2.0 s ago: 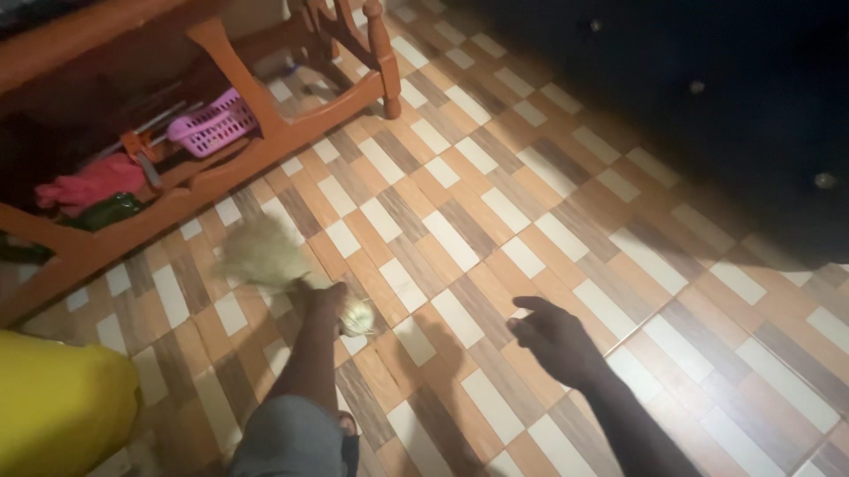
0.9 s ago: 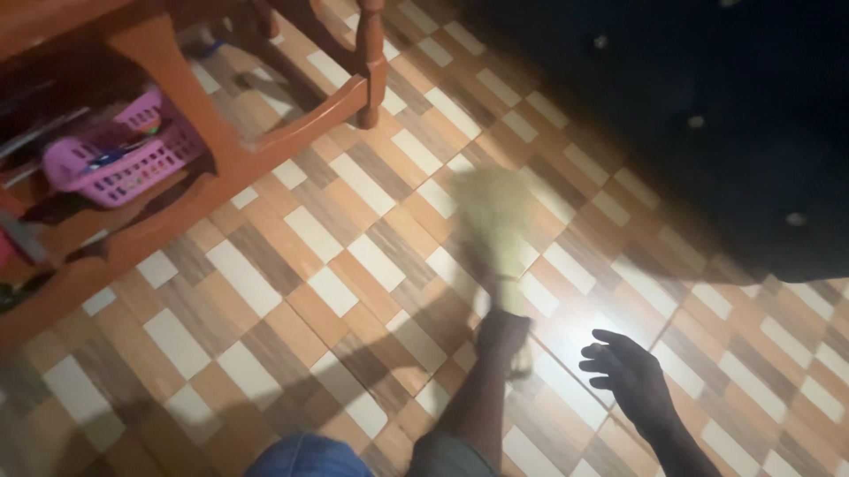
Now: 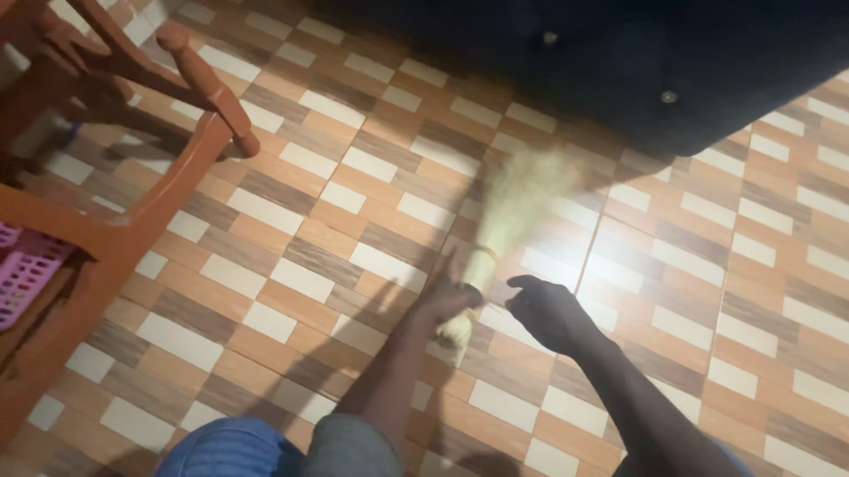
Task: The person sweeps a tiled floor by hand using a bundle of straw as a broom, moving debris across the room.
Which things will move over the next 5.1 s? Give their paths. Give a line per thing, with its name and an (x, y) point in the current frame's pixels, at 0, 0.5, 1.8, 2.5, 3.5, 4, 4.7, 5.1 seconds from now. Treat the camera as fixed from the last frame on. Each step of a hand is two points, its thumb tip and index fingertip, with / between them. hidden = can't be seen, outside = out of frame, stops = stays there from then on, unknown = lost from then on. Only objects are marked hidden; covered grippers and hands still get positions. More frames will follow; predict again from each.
straw hand broom: (511, 225) (395, 234) (488, 248) (537, 228) (394, 232) (619, 277) (379, 137) (594, 97)
left hand: (474, 298)/(451, 253) (428, 297)/(393, 268) (506, 284)/(498, 249) (492, 277)/(477, 245) (469, 276)/(458, 246) (434, 248)/(412, 228) (455, 116)/(434, 104) (540, 117)/(518, 155)
right hand: (510, 304)/(511, 284) (516, 321)/(519, 305) (532, 337)/(547, 309) (528, 327)/(552, 300) (445, 352)/(459, 315) (573, 298)/(562, 312) (407, 213)/(427, 207) (554, 147)/(534, 172)

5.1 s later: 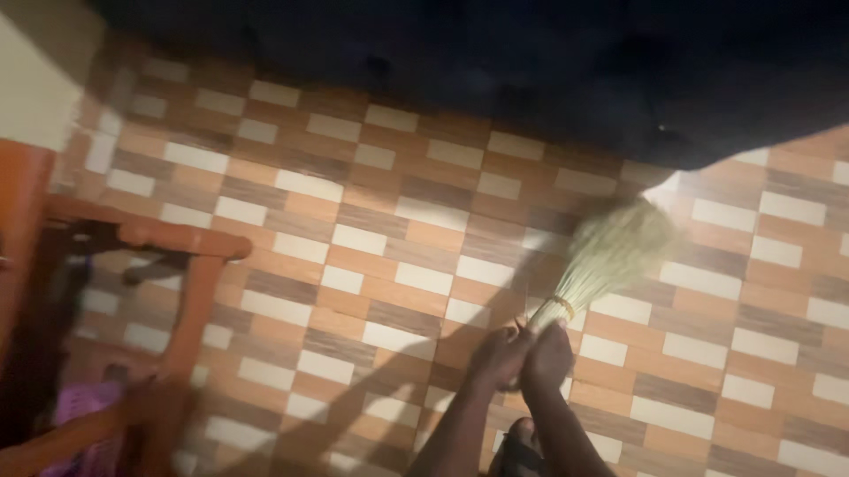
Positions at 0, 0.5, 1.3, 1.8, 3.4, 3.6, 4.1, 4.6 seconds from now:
straw hand broom: (597, 270) (254, 215) (246, 209) (345, 230) (565, 319) (616, 325) (432, 255) (611, 290)
left hand: (534, 329)/(518, 342) (320, 262)/(309, 253) (321, 265)/(303, 258) (354, 307)/(336, 291) (348, 319)/(350, 316) (362, 318)/(370, 319) (356, 308)/(357, 308) (383, 316)/(383, 314)
right hand: (556, 322)/(539, 334) (486, 321)/(484, 338) (410, 291)/(415, 301) (438, 323)/(442, 333) (561, 397)/(555, 405) (563, 409)/(567, 417) (458, 327)/(457, 325) (580, 387)/(585, 385)

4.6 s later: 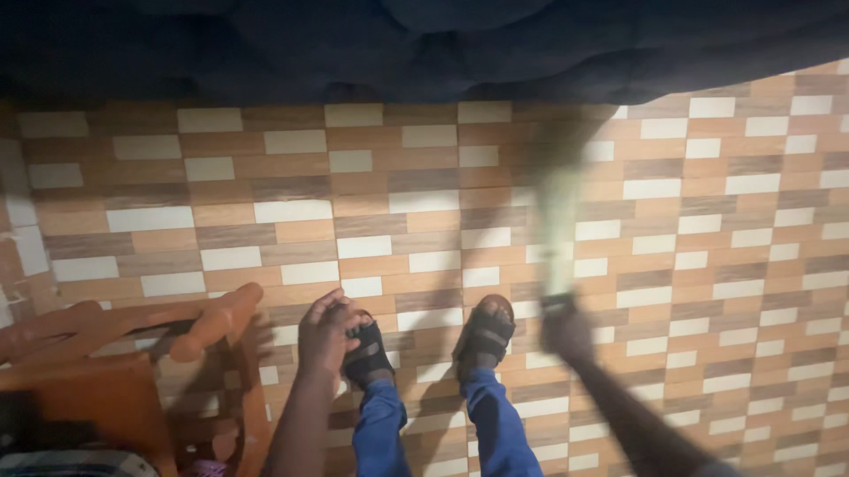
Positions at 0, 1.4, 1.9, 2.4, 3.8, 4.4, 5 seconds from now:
straw hand broom: (558, 212) (382, 210) (612, 191) (398, 279) (555, 251) (478, 276) (301, 393)
left hand: (348, 300)/(343, 292) (353, 316)/(351, 306) (376, 325)/(374, 317) (388, 333)/(385, 319) (281, 413)/(283, 396) (353, 399)/(355, 388) (412, 415)/(394, 410)
right hand: (540, 307)/(544, 303) (435, 278)/(439, 263) (604, 298)/(606, 284) (473, 347)/(483, 339) (528, 324)/(531, 333) (522, 362)/(525, 367) (415, 428)/(420, 405)

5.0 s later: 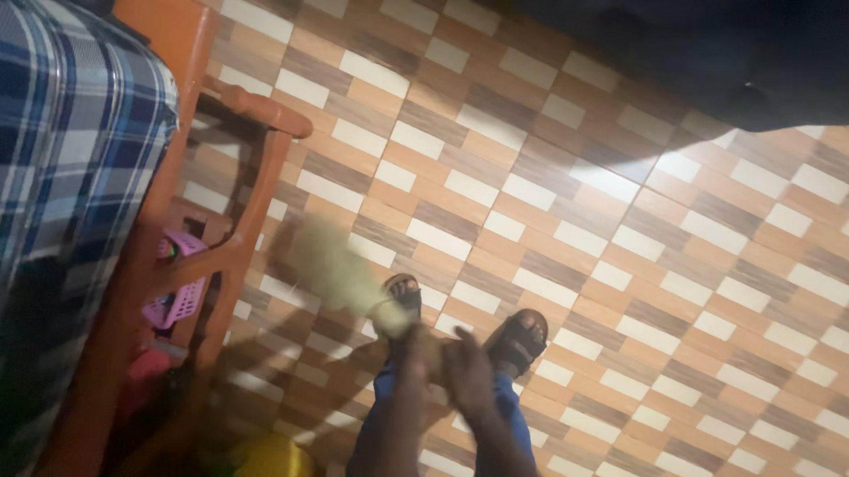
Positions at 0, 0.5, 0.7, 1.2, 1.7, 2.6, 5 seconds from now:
straw hand broom: (350, 281) (439, 277) (484, 284) (216, 461) (323, 357) (239, 434) (625, 269)
left hand: (443, 343)/(422, 336) (467, 347)/(454, 337) (500, 365)/(491, 359) (361, 439)/(346, 434) (380, 419)/(369, 407) (354, 408)/(354, 414) (379, 357)/(373, 342)
right hand: (450, 349)/(456, 336) (550, 367)/(547, 352) (555, 375)/(547, 363) (425, 409)/(418, 395) (444, 420)/(437, 410) (431, 370)/(436, 353) (589, 358)/(591, 348)

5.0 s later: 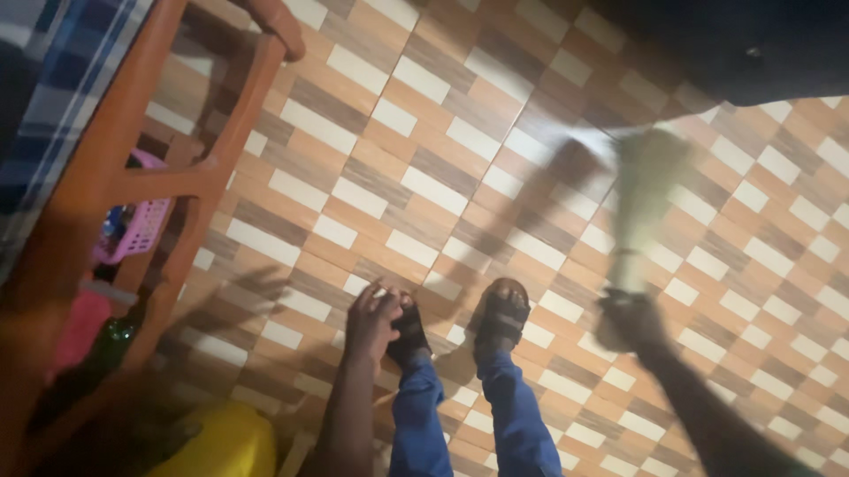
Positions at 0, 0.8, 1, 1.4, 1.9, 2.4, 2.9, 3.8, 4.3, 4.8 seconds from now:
straw hand broom: (641, 216) (712, 272) (627, 232) (469, 253) (774, 326) outside (474, 412) (525, 367) (365, 377) (472, 332)
left hand: (397, 290)/(386, 280) (447, 296)/(433, 287) (474, 303)/(462, 293) (496, 306)/(483, 295) (482, 351)/(469, 338) outside outside/(522, 469) (530, 441)/(500, 400) (421, 400)/(392, 385) (529, 454)/(497, 407)
right hand: (600, 304)/(601, 296) (656, 322)/(650, 315) (594, 330)/(591, 335) (519, 336)/(519, 325) (692, 384)/(703, 379) outside outside (543, 430)/(534, 437) (518, 417)/(517, 410) (482, 419)/(482, 417)

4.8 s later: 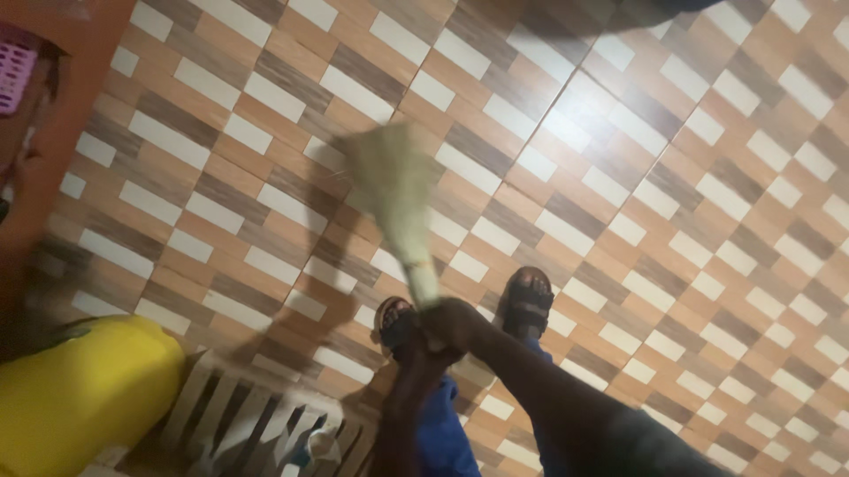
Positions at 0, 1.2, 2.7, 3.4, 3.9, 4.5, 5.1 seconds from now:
straw hand broom: (402, 223) (376, 228) (764, 253) (569, 148) (595, 177) (632, 236) (334, 328)
left hand: (458, 343)/(427, 298) (415, 294)/(399, 285) (487, 252)/(471, 246) (520, 245)/(487, 236) (509, 261)/(487, 255) (513, 284)/(494, 274) (395, 400)/(375, 386)
right hand: (416, 318)/(420, 320) (431, 286)/(439, 280) (684, 262)/(667, 276) (594, 241)/(586, 226) (606, 279)/(610, 282) (654, 312)/(659, 306) (426, 383)/(419, 371)

